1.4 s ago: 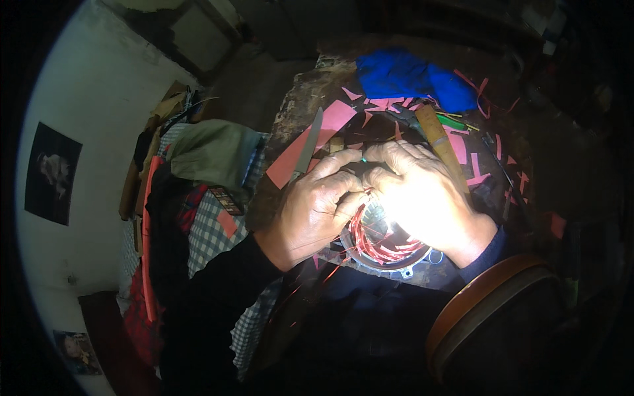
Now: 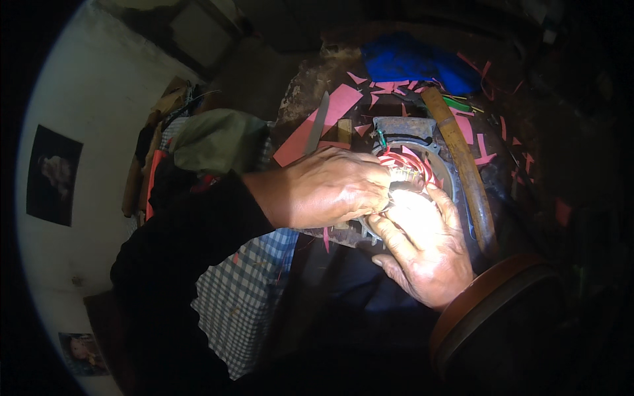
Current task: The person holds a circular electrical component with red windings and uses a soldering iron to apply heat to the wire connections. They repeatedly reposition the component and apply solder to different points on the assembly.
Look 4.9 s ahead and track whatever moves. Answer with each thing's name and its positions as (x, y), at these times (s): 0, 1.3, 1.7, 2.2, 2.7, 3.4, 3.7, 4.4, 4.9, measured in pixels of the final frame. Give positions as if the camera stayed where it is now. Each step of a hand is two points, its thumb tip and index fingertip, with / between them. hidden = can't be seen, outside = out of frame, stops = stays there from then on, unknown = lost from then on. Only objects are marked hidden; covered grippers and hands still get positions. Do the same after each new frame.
left hand: (372, 215)/(381, 201) (402, 217)/(404, 214) (412, 226)/(410, 220) (410, 227)/(402, 219) (426, 214)/(421, 208) (435, 202)/(422, 203) (432, 201)/(431, 200) (425, 214)/(438, 160) (448, 161)/(449, 167)
right hand: (386, 264)/(374, 219) (421, 252)/(409, 230) (446, 248)/(426, 225) (456, 242)/(439, 216) (464, 227)/(439, 208) (448, 183)/(449, 163) (448, 180)/(448, 169) (460, 252)/(466, 232) (457, 261)/(470, 247)

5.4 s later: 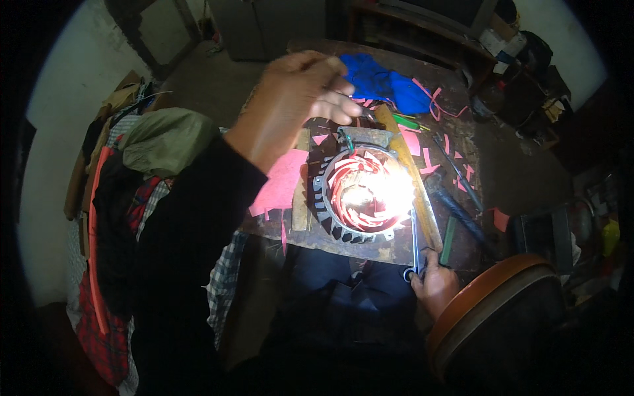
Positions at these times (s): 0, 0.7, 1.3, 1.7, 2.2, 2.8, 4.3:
round motor stator with red windings: (363, 192) (363, 192) (362, 194) (374, 200) (373, 205) (380, 203) (380, 198)
long steel scissors: (415, 243) (474, 197) (438, 140) (482, 205) (421, 263) (431, 249) (460, 246)
left hand: (336, 61)/(343, 78) (302, 193)/(293, 166) (329, 179)/(324, 160) (350, 164)/(354, 149) (347, 234)/(358, 223) (353, 230)/(366, 223) (410, 225)/(401, 227)
right hand: (414, 277)/(428, 255) (464, 245)/(467, 231) (407, 167)/(410, 159) (443, 266)/(447, 241) (487, 261)/(483, 246) (500, 248)/(481, 229) (535, 248)/(508, 222)

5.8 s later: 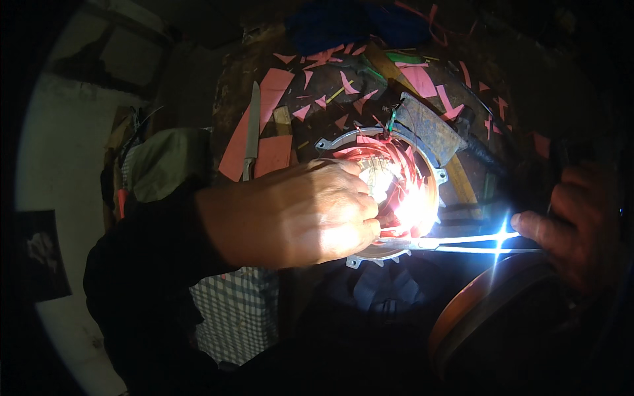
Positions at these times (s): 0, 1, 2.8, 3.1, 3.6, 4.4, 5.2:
long steel scissors: (458, 244) (446, 253) (414, 279) (412, 279) (417, 278) (420, 279) (499, 204)
left hand: (350, 245)/(354, 234) (354, 234)/(355, 223) (352, 220)/(363, 216) (347, 215)/(358, 209) (359, 217)/(365, 208) (366, 216)/(376, 208) (356, 259)/(372, 243)
right hand: (545, 237)/(539, 222) (537, 294)/(507, 255) (480, 348)/(466, 288) (469, 357)/(452, 304) (469, 372)/(452, 313) (440, 351)/(440, 280) (579, 208)/(574, 174)

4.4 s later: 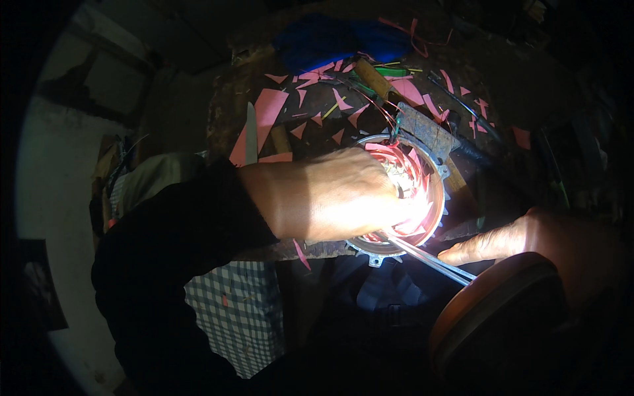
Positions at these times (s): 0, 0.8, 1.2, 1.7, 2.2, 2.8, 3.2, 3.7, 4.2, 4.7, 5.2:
long steel scissors: (440, 265) (494, 193) (483, 202) (478, 208) (470, 235) (465, 248) (463, 249) (467, 246) (437, 294) (391, 315) (391, 311)
left hand: (377, 220)/(385, 211) (378, 258)/(392, 239) (379, 242)/(392, 225) (375, 240)/(388, 223) (388, 231)/(383, 223) (383, 224)/(380, 217) (381, 227)/(389, 214) (381, 220)/(391, 213) (298, 289)/(292, 269) (385, 267)/(396, 237) (386, 265)/(400, 234)
right hand: (475, 322)/(456, 266) (566, 182)/(557, 153) (554, 188)/(539, 159) (547, 186)/(537, 171) (548, 256)/(511, 216) (536, 294)/(503, 235) (487, 313)/(468, 226) (498, 304)/(485, 230) (506, 282)/(503, 244) (439, 257)/(424, 250) (438, 255)/(429, 247)

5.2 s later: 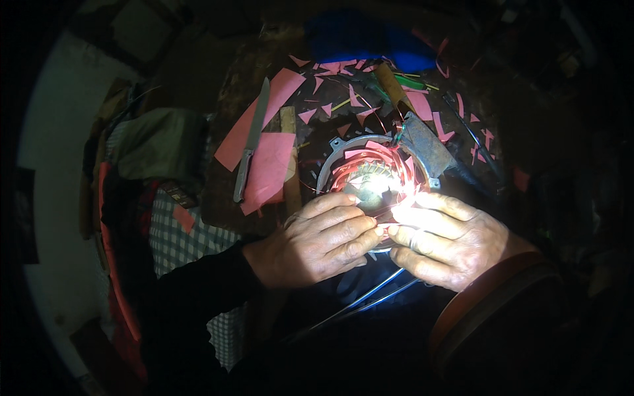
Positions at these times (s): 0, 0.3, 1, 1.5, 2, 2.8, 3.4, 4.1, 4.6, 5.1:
long steel scissors: (357, 306) (480, 187) (492, 129) (541, 239) (468, 235) (463, 217) (451, 237) (442, 260) (431, 268) (438, 263)
left hand: (361, 261)/(381, 234) (338, 255)/(304, 181) (352, 212)/(311, 152) (349, 187)/(324, 90) (357, 224)/(369, 206) (358, 228)/(368, 212) (357, 222)/(369, 213) (367, 217)/(365, 208) (363, 214)/(373, 207) (367, 210)/(371, 201)
right hand: (413, 262)/(405, 252) (484, 227)/(492, 189) (452, 154)/(455, 136) (460, 277)/(466, 242) (523, 258)/(519, 219) (526, 219)/(512, 191) (510, 264)/(500, 233) (493, 321)/(473, 266) (464, 337)/(462, 270) (452, 317)/(455, 258)

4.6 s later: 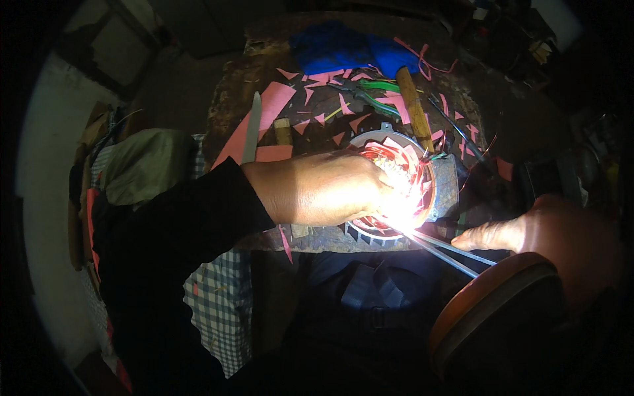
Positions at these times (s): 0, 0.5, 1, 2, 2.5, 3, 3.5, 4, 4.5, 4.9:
long steel scissors: (448, 252) (453, 247) (448, 243) (376, 285) (360, 290) (365, 283) (486, 231) (484, 188) (482, 181) (479, 163)
left hand: (371, 216)/(380, 207) (374, 211)/(378, 202) (375, 210)/(387, 200) (362, 252)/(387, 223) (369, 254)/(383, 223) (371, 254)/(389, 225) (385, 225)/(397, 208) (419, 213)/(423, 184) (382, 234)/(380, 227) (372, 230)/(375, 219)
right hand: (492, 306)/(474, 251) (478, 290)/(465, 242) (473, 293)/(449, 241) (421, 254)/(404, 237) (416, 252)/(403, 240) (417, 251)/(407, 241) (537, 228)/(532, 207) (544, 190)/(534, 163) (545, 177)/(533, 150) (525, 129)/(517, 115)

